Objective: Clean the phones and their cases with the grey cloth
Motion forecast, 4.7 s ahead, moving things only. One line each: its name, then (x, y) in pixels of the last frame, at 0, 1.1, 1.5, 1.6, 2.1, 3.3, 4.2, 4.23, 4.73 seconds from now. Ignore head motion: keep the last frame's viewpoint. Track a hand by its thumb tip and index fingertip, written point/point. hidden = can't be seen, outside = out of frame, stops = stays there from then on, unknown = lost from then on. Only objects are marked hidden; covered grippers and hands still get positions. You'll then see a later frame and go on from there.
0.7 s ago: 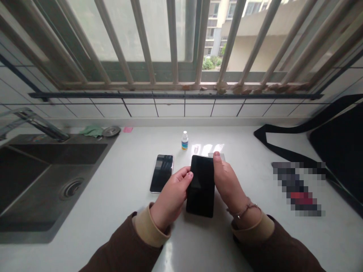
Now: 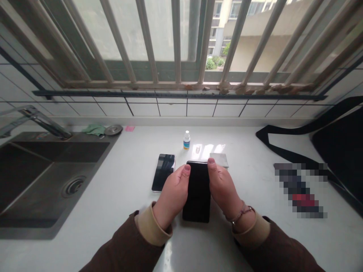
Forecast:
black phone with dark case: (197, 192) (179, 166) (178, 166) (177, 163) (186, 177) (197, 185) stops
black phone with light-edged case: (163, 172) (163, 172) (163, 172) (163, 172) (163, 172) (173, 169) (193, 189) (193, 189) (177, 169)
left hand: (193, 165)/(197, 177) (159, 154)/(167, 151) (157, 157)/(166, 153) (156, 157)/(164, 152) (169, 155)/(177, 157) (182, 170)/(173, 155) (181, 155)/(192, 163) (181, 155)/(192, 163) (155, 150)/(166, 155)
right hand: (208, 158)/(204, 179) (204, 161)/(202, 191) (194, 169)/(195, 189) (182, 182)/(190, 195) (198, 164)/(190, 173) (204, 169)/(205, 162) (198, 165)/(195, 182) (198, 165)/(195, 182) (194, 169)/(189, 194)

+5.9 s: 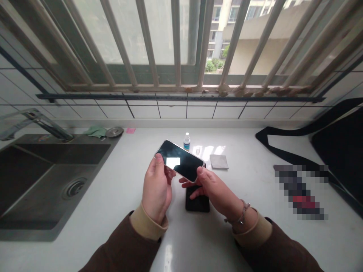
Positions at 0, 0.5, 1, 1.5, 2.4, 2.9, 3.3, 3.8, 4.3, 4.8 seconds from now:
black phone with light-edged case: (181, 161) (180, 168) (167, 171) (168, 181) stops
left hand: (161, 153)/(168, 154) (186, 163)/(175, 153) (176, 169)/(160, 152) (175, 176)/(161, 166) (179, 170)/(161, 159) (181, 175)/(172, 187) (179, 175)/(169, 187) (179, 174)/(170, 186) (179, 173)/(169, 184) (178, 171)/(168, 183)
right hand: (196, 168)/(189, 175) (191, 172)/(188, 183) (189, 179)/(190, 169) (190, 188)/(189, 171) (193, 173)/(192, 174) (185, 185)/(185, 189) (184, 188)/(194, 198) (184, 186)/(194, 196) (215, 157)/(216, 153) (221, 155)/(220, 159)

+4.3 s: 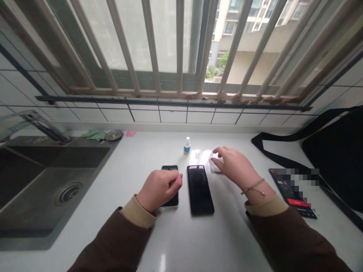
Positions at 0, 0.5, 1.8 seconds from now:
right hand: (215, 161)/(216, 157) (220, 159)/(220, 163) (189, 136)/(188, 138)

